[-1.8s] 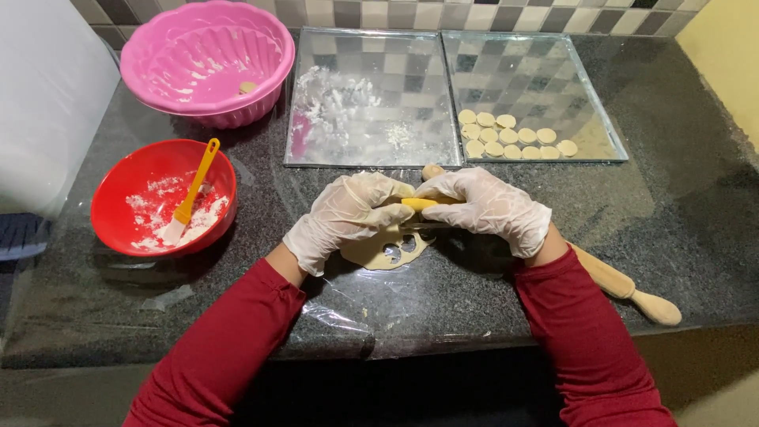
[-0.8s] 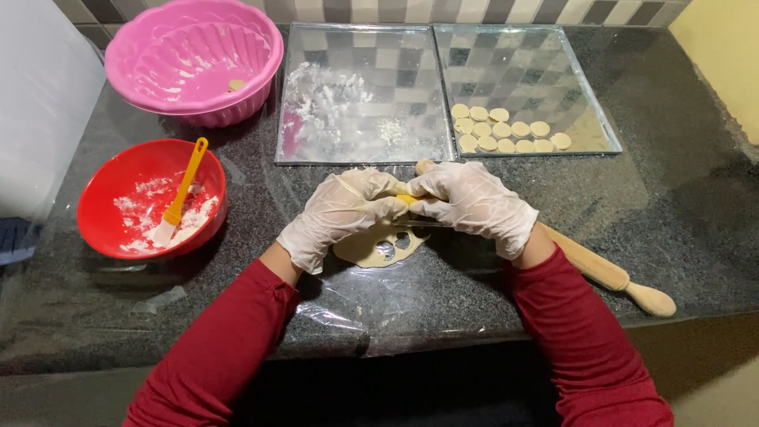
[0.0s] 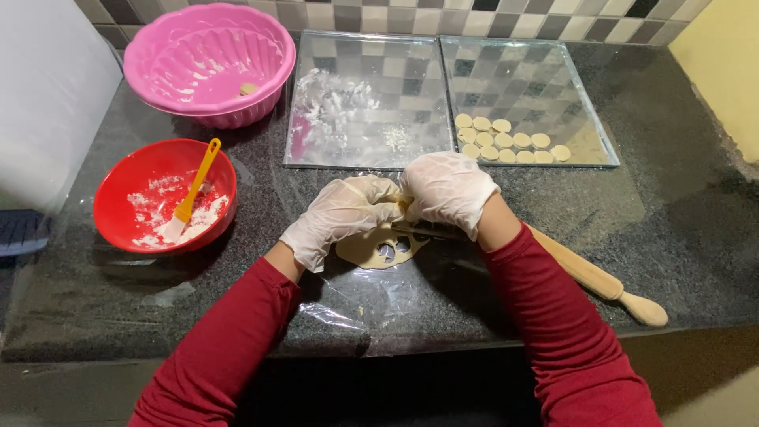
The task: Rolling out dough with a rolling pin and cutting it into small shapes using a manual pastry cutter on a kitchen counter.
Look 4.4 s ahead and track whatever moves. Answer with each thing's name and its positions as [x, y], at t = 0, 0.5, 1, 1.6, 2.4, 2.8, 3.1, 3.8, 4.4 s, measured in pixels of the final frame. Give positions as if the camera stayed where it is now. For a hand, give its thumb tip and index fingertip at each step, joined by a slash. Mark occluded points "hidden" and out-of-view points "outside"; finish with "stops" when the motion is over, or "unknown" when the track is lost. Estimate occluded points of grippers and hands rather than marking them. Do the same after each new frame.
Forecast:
yellow-handled pastry cutter: [421, 221] [429, 227] [445, 224] [439, 201] [434, 182] stops
left hand: [405, 215]/[403, 209] [403, 217]/[401, 209] [391, 252]/[400, 210] [393, 238]/[387, 225] [391, 247]/[377, 233] [391, 243]/[385, 222] [388, 236]/[389, 223] [396, 238]/[405, 212] [399, 236]/[397, 233]
right hand: [393, 225]/[415, 193] [400, 220]/[408, 201] [413, 209]/[417, 209] [411, 180]/[424, 180] [389, 219]/[389, 211] [380, 223]/[384, 218] [387, 226]/[387, 210] [391, 213]/[399, 209] [389, 199]/[391, 191]

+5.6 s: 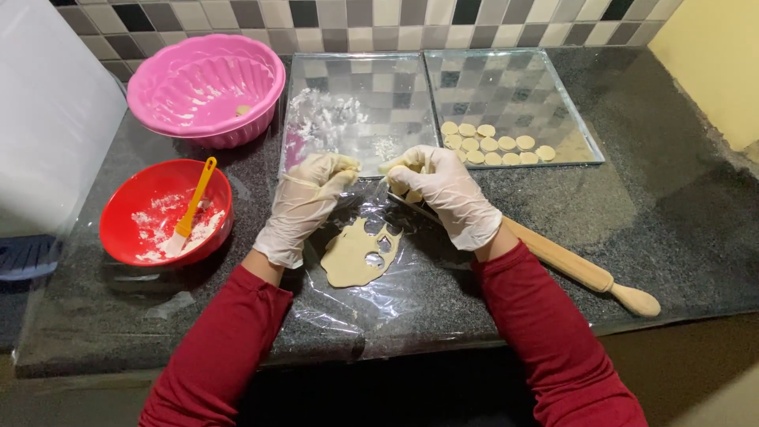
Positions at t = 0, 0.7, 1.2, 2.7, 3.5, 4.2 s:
yellow-handled pastry cutter: [415, 204] [415, 204] [415, 204] [415, 193] [399, 227] [394, 229]
small dough disc: [398, 181] [436, 131] [548, 92] [495, 131] stops
left hand: [352, 171]/[353, 163] [241, 120]/[207, 89] [363, 190]/[370, 196] [375, 238]/[377, 226] [368, 216]/[353, 223] [384, 227]/[373, 219]
right hand: [390, 173]/[389, 166] [440, 122]/[443, 117] [552, 92]/[547, 70] [409, 184]/[405, 167] [385, 234]/[364, 216] [394, 231]/[383, 223]

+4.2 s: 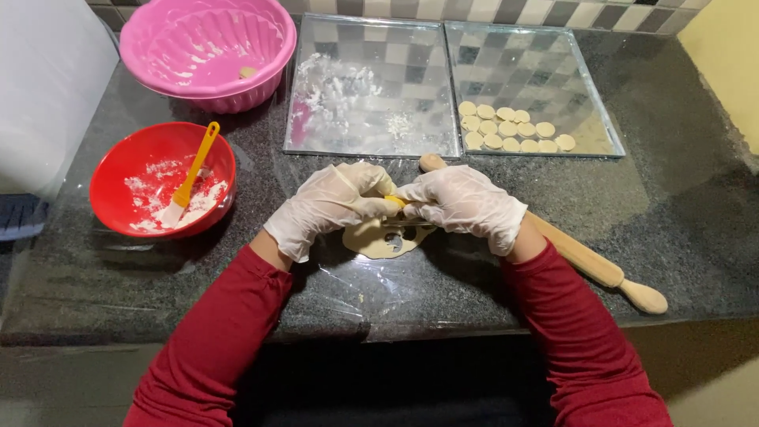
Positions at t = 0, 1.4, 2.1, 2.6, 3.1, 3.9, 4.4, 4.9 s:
yellow-handled pastry cutter: [410, 213] [425, 204] [436, 188] hidden hidden [436, 168] stops
rolled dough sheet: [381, 237] [388, 231] [387, 200] [381, 188] [379, 191] [369, 196] [371, 198] [372, 222]
small dough disc: hidden hidden [396, 195] [395, 177] [397, 181] hidden hidden [395, 200]
left hand: [401, 211]/[388, 202] [382, 258]/[396, 195] [388, 208]/[387, 185] [390, 185]/[387, 151] [386, 187]/[384, 161] [378, 189]/[377, 176] [367, 179]/[372, 188] [381, 220]/[385, 205]
right hand: [408, 215]/[396, 206] [407, 195]/[407, 205] [414, 152]/[408, 153] [378, 188]/[389, 184] [370, 188]/[376, 184] [384, 185]/[386, 179] [393, 176]/[390, 175] [390, 177]/[387, 158]

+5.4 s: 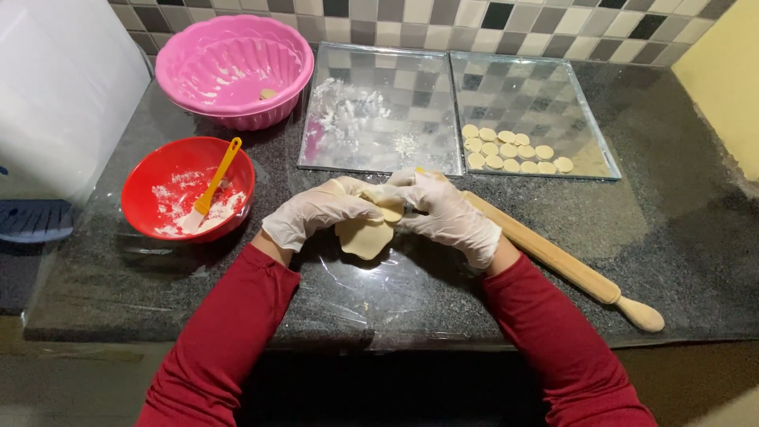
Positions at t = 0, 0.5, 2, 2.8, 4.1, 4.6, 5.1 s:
yellow-handled pastry cutter: [422, 173] [422, 173] [422, 173] [422, 173] [422, 173] [433, 186] [425, 178]
rolled dough sheet: [366, 230] [373, 233] [372, 232] [372, 258] [382, 255] [389, 245] [392, 247]
small dough disc: [390, 211] [393, 205] [428, 167] [536, 135] hidden [536, 134] [536, 134]
left hand: [386, 217]/[393, 212] [384, 220]/[389, 221] [400, 211]/[399, 216] [398, 238]/[398, 247] [389, 226]/[409, 206] [389, 236]/[397, 227] [396, 248]/[387, 235]
right hand: [386, 223]/[374, 200] [391, 211]/[387, 213] [428, 152]/[425, 156] [544, 132]/[543, 131] [514, 91]/[505, 89] [434, 200]/[435, 185] [430, 184]/[426, 171]

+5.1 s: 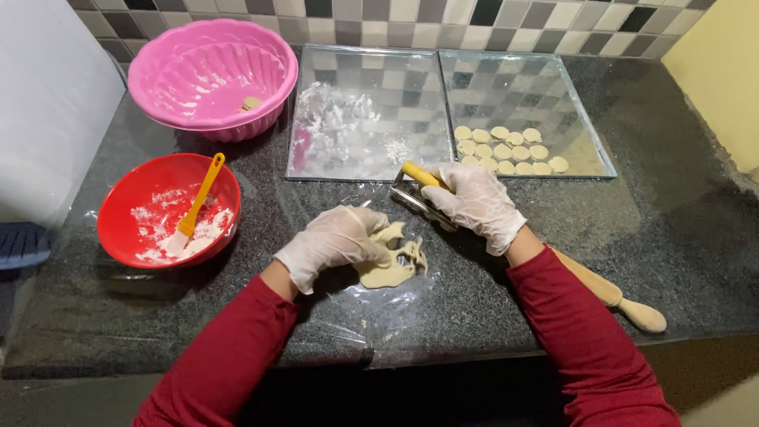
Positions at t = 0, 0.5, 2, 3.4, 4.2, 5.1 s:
yellow-handled pastry cutter: [423, 195] [429, 196] [388, 243] [389, 247] [398, 245] [411, 219]
rolled dough sheet: [389, 260] [362, 244] [354, 262] [354, 262] [358, 243] [365, 236]
left hand: [393, 259]/[383, 246] [381, 223]/[357, 240] [374, 247]/[362, 241] [368, 246]/[363, 249] [363, 259]/[371, 219] [383, 235]/[394, 233]
right hand: [426, 192]/[421, 178] [431, 191]/[423, 175] [388, 243]/[390, 237] [379, 252]/[385, 241] [376, 240]/[387, 236] [397, 181]/[389, 178]

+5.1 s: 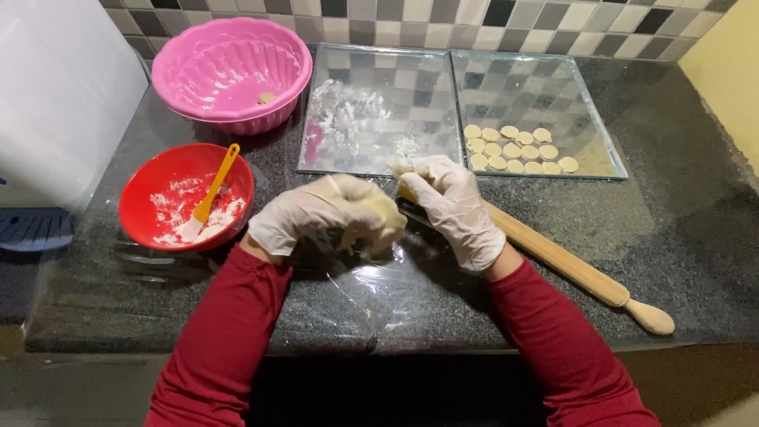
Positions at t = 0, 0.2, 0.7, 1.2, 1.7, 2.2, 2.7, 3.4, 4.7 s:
yellow-handled pastry cutter: [415, 206] [422, 207] [441, 208] [464, 209] [464, 209] [464, 209] [464, 209] [464, 209] [418, 189]
rolled dough sheet: [371, 225] [370, 192] [374, 194] [370, 203] [374, 225] [378, 245] [390, 247] [389, 243] [370, 222]
small dough disc: hidden [384, 193] [393, 192] [402, 195] [404, 190] [409, 188] [475, 133] [561, 133] [558, 138]
left hand: [388, 225]/[399, 224] [365, 180]/[375, 172] [382, 176]/[377, 168] [384, 188]/[376, 179] [388, 193]/[387, 193] [400, 215]/[399, 211] [397, 224]/[394, 231] [397, 199]/[392, 218] [364, 222]/[356, 222]
right hand: [404, 175]/[397, 171] [397, 176]/[382, 174] [392, 198]/[386, 192] [378, 207]/[399, 192] [395, 190]/[395, 188] [382, 194]/[390, 186] [454, 137]/[452, 123] [563, 132]/[559, 127] [422, 192]/[418, 176]

